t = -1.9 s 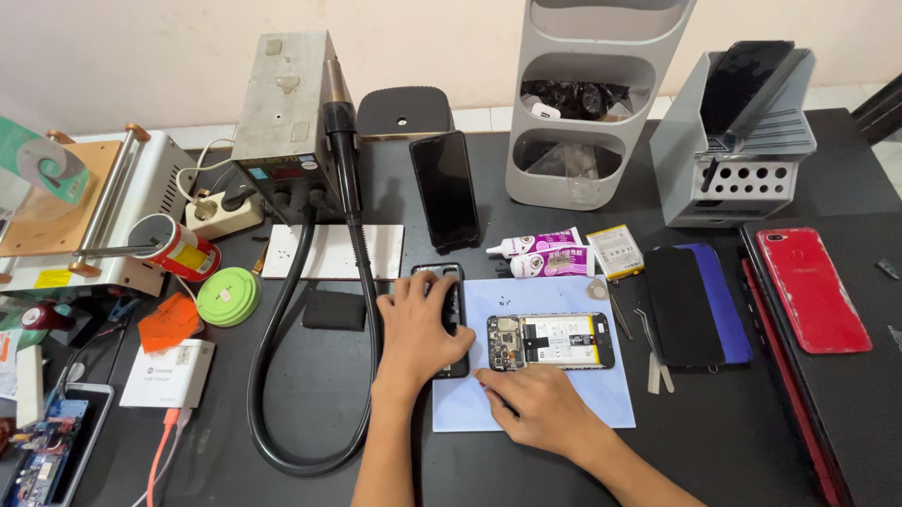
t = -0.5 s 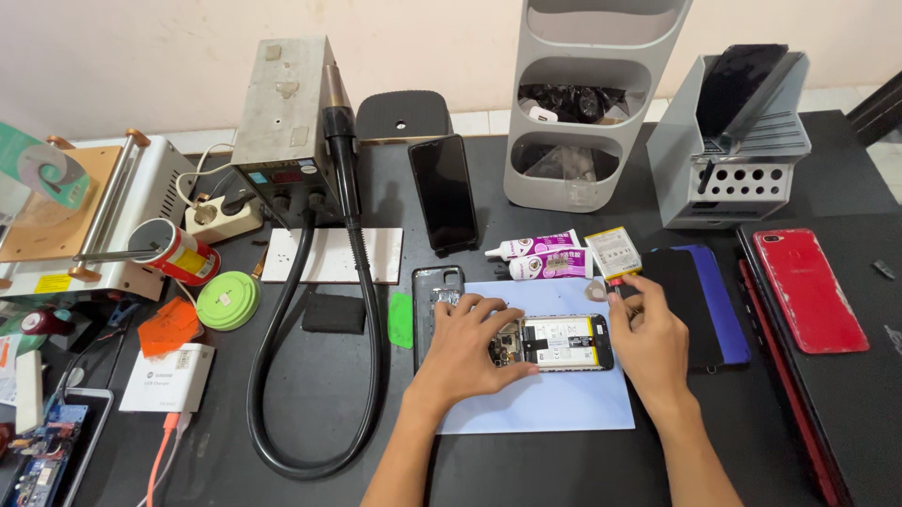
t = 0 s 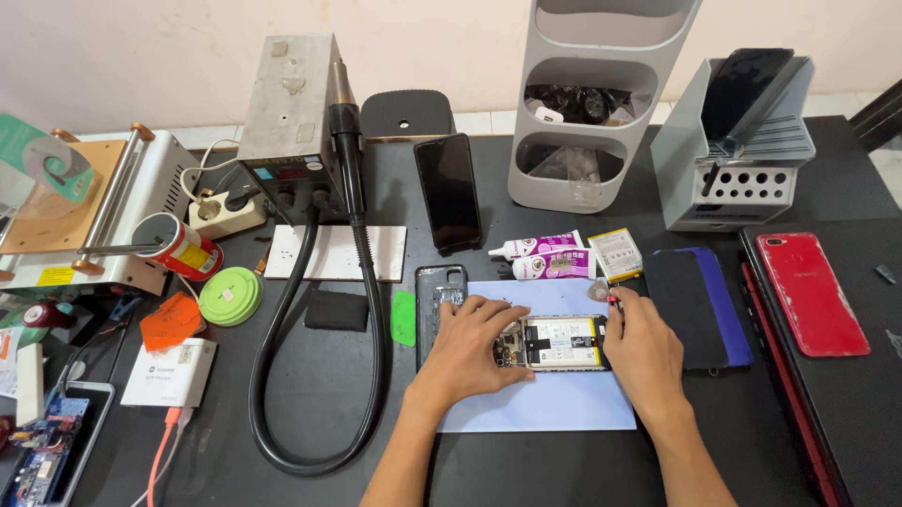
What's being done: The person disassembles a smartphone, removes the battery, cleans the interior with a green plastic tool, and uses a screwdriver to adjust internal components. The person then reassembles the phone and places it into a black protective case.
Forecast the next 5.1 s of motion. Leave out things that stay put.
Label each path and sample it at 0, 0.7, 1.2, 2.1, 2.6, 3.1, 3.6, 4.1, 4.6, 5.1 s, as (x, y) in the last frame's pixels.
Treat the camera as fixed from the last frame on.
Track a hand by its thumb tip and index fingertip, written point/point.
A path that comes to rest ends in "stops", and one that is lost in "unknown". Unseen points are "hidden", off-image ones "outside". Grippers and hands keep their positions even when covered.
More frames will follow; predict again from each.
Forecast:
opened smartphone body: (551, 342) (552, 343) (545, 338) (537, 325) (539, 322) (539, 320) (540, 317) (542, 337) (566, 381) (571, 381)
green plastic pry tool: (403, 318) (403, 318) (403, 318) hidden hidden hidden (399, 311) (484, 285) (515, 311) (535, 310)
white phone battery with black top: (562, 342) (563, 343) (554, 339) (546, 336) (547, 333) (547, 331) (549, 329) (549, 345) (572, 387) (576, 388)
red-capped screwdriver: (617, 315) (622, 326) (626, 336) stops
left hand: (528, 386)/(523, 312) (525, 381)/(520, 315) (522, 367)/(518, 306) (409, 317)/(408, 279) (403, 318)/(410, 287) (408, 318)/(405, 285) (390, 308)/(390, 296) (452, 267)/(464, 257) (487, 296)/(492, 287) (483, 294)/(440, 264)
right hand: (612, 309)/(616, 293) (600, 313)/(605, 290) (539, 370)/(548, 312) (521, 358)/(553, 318) (522, 355)/(554, 317) (523, 352)/(554, 317) (526, 351)/(557, 314) (526, 369)/(555, 302) (566, 326)/(549, 317) (565, 325)/(553, 332)

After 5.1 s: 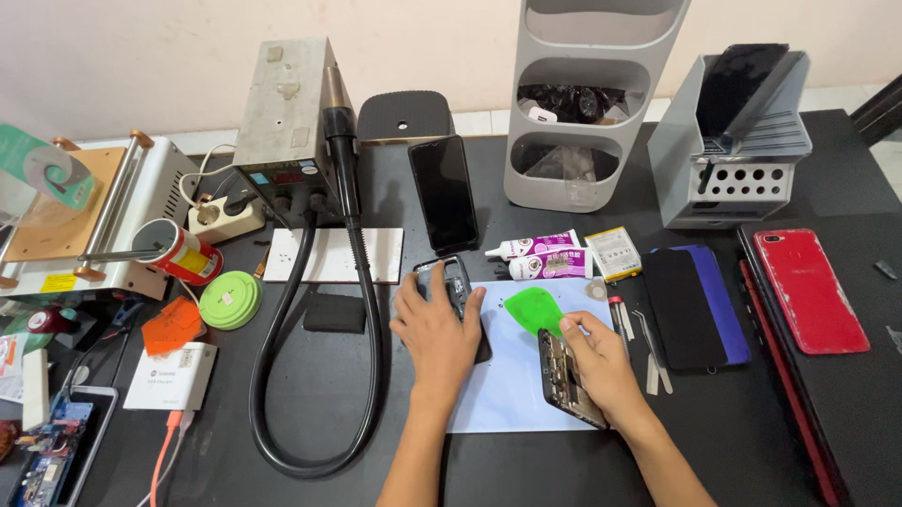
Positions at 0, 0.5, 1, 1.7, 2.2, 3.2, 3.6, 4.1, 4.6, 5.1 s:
opened smartphone body: (571, 380) (570, 366) (526, 325) (521, 341) (512, 332) (513, 335) (511, 337) (517, 338) stops
green plastic pry tool: (534, 310) (544, 297) (529, 267) (594, 291) (575, 308) (555, 317) (550, 321) (556, 318) (584, 300) (579, 314)
white phone battery with black top: (576, 387) (575, 374) (534, 341) (525, 354) stops
left hand: (482, 295)/(439, 265) (484, 306)/(454, 272) (496, 318)/(531, 292) (471, 299)/(538, 294) (463, 295)/(530, 290) (471, 309)/(531, 303) (469, 312)/(529, 307) (475, 310)/(533, 306) (463, 293)/(539, 302) (472, 294)/(539, 297)
right hand: (564, 324)/(553, 331) (573, 316)/(561, 322) (555, 291)/(544, 296) (627, 279)/(620, 283) (571, 316)/(569, 302) (549, 327)/(561, 323) (548, 332)/(561, 331) (551, 324)/(559, 326) (595, 303)/(569, 284) (589, 319)/(563, 299)

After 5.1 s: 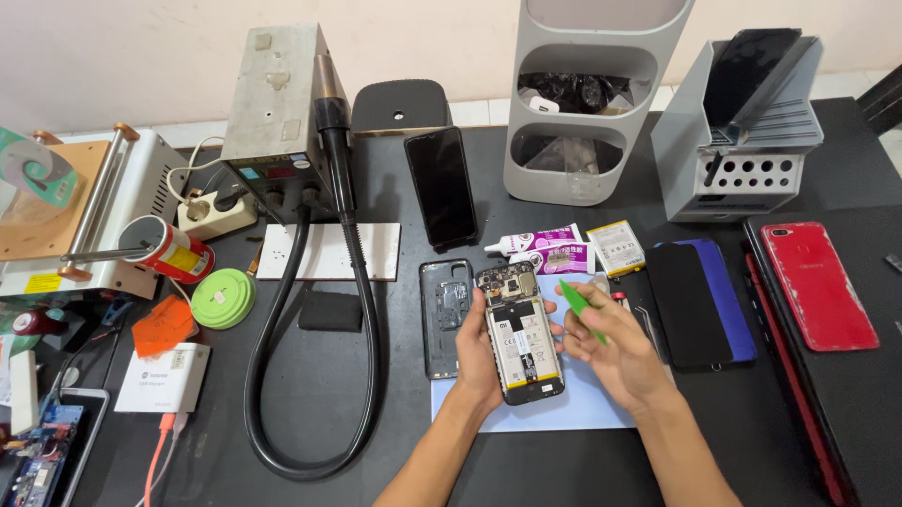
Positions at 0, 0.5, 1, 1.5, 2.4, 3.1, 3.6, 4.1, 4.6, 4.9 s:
green plastic pry tool: (581, 310) (567, 309) (565, 316) (556, 326) (571, 318) stops
left hand: (471, 290)/(539, 291) (471, 291)/(537, 299) (476, 298)/(534, 299) (484, 312)/(519, 295) (490, 308)/(527, 293) (484, 304)/(535, 301) (486, 303)/(542, 309) (486, 303)/(545, 310) (476, 291)/(551, 311) (478, 290)/(555, 315)
right hand: (590, 315)/(564, 294) (563, 314)/(575, 302) (559, 319)/(567, 305) (545, 322)/(545, 308) (551, 316)/(555, 320) (556, 317)/(558, 318) (560, 315)/(560, 319) (564, 314)/(566, 321) (560, 314)/(557, 317) (560, 316)/(559, 322)

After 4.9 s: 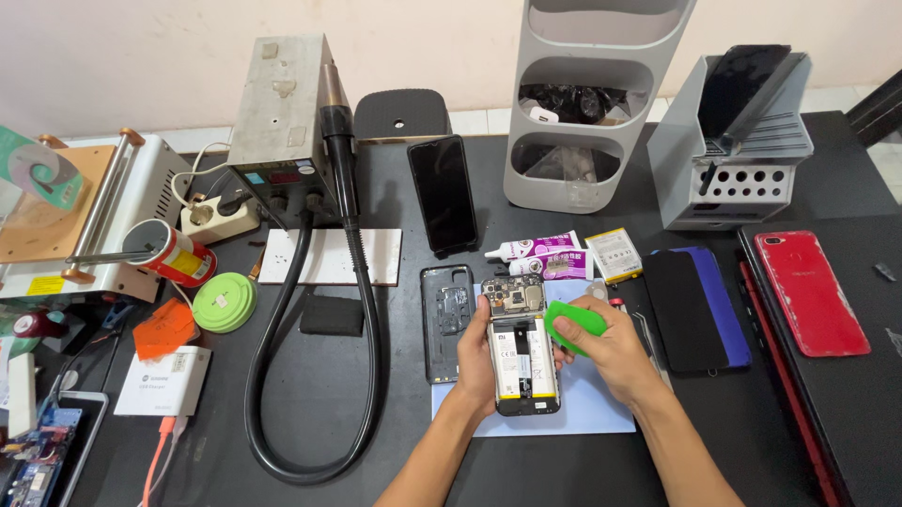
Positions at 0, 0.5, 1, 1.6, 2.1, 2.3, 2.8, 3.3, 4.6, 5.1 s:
opened smartphone body: (520, 344) (523, 342) (522, 343) (521, 338) (510, 335) (512, 334) (510, 333) (494, 326) (510, 333) (515, 335)
green plastic pry tool: (575, 323) (574, 321) (570, 323) (560, 334) (590, 320) (592, 316) (650, 296) (642, 297) (605, 298) (587, 297)
white phone battery with black top: (523, 361) (527, 358) (526, 360) (529, 359) (551, 337) (553, 332) (610, 300) (600, 303) (575, 313) (570, 311)
left hand: (478, 296)/(553, 321) (481, 299)/(556, 320) (482, 300)/(546, 312) (484, 306)/(537, 312) (468, 298)/(525, 292) (468, 296)/(523, 290) (499, 319)/(536, 305) (477, 306)/(519, 298) (487, 302)/(531, 296) (469, 291)/(544, 306)
right hand: (558, 322)/(557, 328) (557, 316)/(557, 323) (555, 325)/(550, 320) (532, 357)/(539, 332) (560, 329)/(556, 301) (561, 324)/(560, 296) (630, 289)/(625, 270) (604, 294)/(613, 279) (572, 304)/(605, 290) (589, 314)/(589, 285)

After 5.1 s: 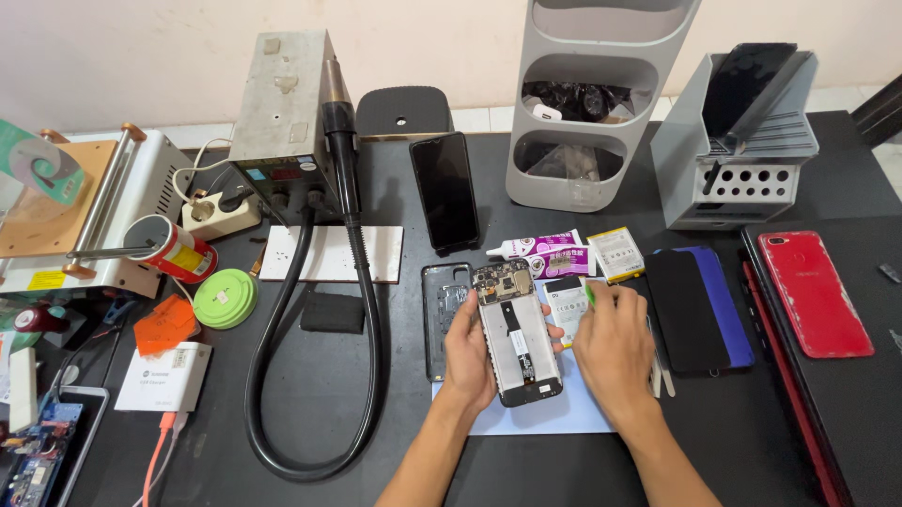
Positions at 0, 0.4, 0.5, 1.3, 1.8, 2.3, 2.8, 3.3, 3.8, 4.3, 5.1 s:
opened smartphone body: (516, 334) (513, 331) (512, 325) (560, 385) (545, 377) (547, 378) (546, 372) (545, 373) (545, 374) (545, 374) (548, 363)
green plastic pry tool: (589, 296) (570, 310) (578, 316) (578, 316) (578, 316) (578, 316) (578, 316) (578, 316) (567, 310) (600, 305) (598, 295)
white phone battery with black top: (568, 311) (568, 311) (568, 311) (568, 311) (568, 311) (568, 311) (568, 311) (568, 311) (567, 303) (596, 295) (593, 286)
red-capped screwdriver: (630, 332) (630, 332) (630, 332) (630, 332) (630, 332) (630, 332) (627, 336) (597, 315) (583, 299) (627, 295) (628, 292)
left hand: (470, 289)/(546, 305) (462, 289)/(501, 262) (466, 291)/(481, 257) (492, 308)/(490, 294) (504, 331)/(504, 328) (525, 357)/(512, 348) (522, 347)/(511, 342) (523, 346)/(511, 343) (523, 347)/(511, 345) (524, 346)/(512, 343) (520, 338)/(510, 337)
right hand: (590, 313)/(591, 284) (571, 322)/(577, 280) (551, 334)/(559, 289) (584, 429)/(581, 355) (566, 417)/(558, 371) (613, 351)/(626, 343) (637, 351)/(645, 324) (583, 317)/(603, 305) (554, 323)/(586, 301) (585, 316)/(623, 308) (581, 298)/(617, 293)

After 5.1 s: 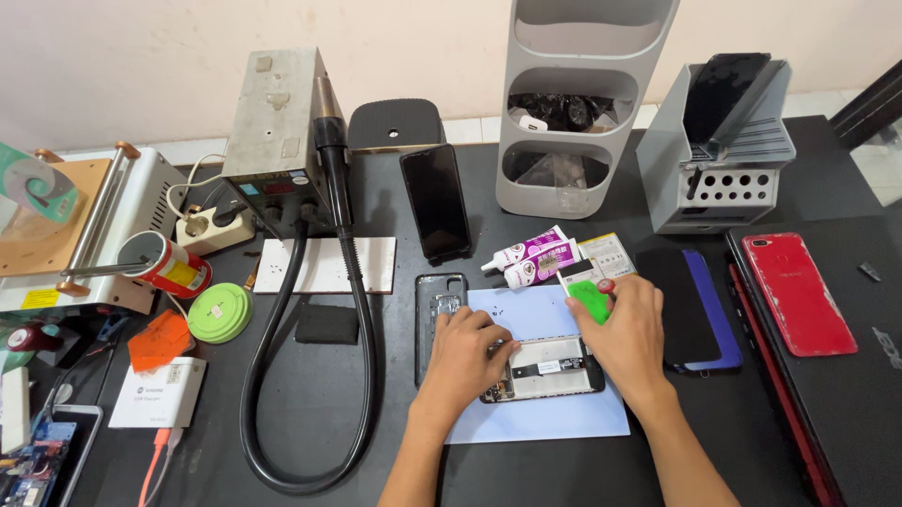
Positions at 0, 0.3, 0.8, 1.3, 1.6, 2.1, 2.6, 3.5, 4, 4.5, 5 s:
opened smartphone body: (543, 369) (543, 367) (536, 365) (527, 362) stops
red-capped screwdriver: (610, 296) (626, 310) (600, 299) (602, 303) (602, 307) (599, 309) (589, 311) (586, 327) (585, 326) (590, 323) (591, 316)
left hand: (515, 344)/(505, 344) (516, 343)/(506, 342) (532, 363)/(520, 325) (545, 398)/(535, 335) (544, 397)/(533, 336) (546, 396)/(535, 333) (548, 396)/(535, 333) (545, 397)/(535, 332) (547, 396)/(536, 334) (571, 374)/(567, 344) (561, 364)/(563, 351)
right hand: (574, 303)/(609, 297) (628, 302)/(616, 302) (604, 291)/(627, 258) (599, 297)/(625, 272) (595, 301)/(618, 278) (594, 301)/(619, 280) (580, 311)/(608, 297) (572, 344)/(596, 319) (576, 349)/(599, 308) (577, 341)/(608, 301) (583, 334)/(612, 290)

